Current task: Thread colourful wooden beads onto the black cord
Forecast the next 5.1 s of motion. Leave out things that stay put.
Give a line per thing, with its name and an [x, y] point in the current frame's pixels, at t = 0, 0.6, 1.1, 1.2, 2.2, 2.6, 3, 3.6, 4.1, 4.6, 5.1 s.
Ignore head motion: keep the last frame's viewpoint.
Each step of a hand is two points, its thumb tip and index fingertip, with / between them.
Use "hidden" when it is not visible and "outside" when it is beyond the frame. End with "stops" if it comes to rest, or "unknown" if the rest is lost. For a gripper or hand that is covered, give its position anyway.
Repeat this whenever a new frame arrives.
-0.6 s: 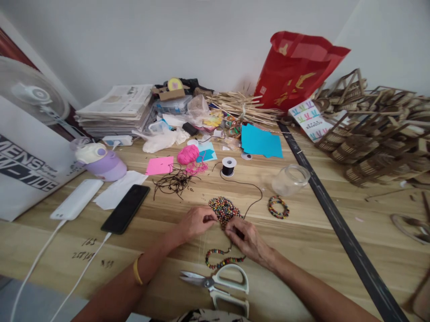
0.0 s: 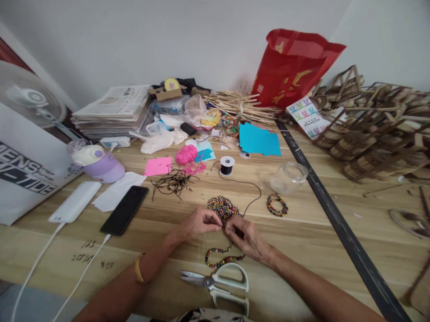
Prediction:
left hand: [221, 231]/[221, 228] [222, 232]/[222, 229] [223, 233]/[223, 231] [223, 233]/[223, 231] [222, 232]/[223, 230] [223, 233]/[223, 231] [224, 234]/[221, 232] [224, 231]/[222, 231] [215, 218]/[218, 220] [218, 223]/[219, 227] [218, 223]/[221, 226]

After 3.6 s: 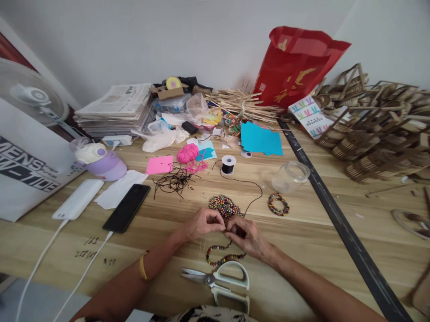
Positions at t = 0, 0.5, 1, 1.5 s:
left hand: [225, 230]/[223, 230] [217, 217]/[219, 219] [219, 221]/[220, 225] [220, 222]/[222, 225]

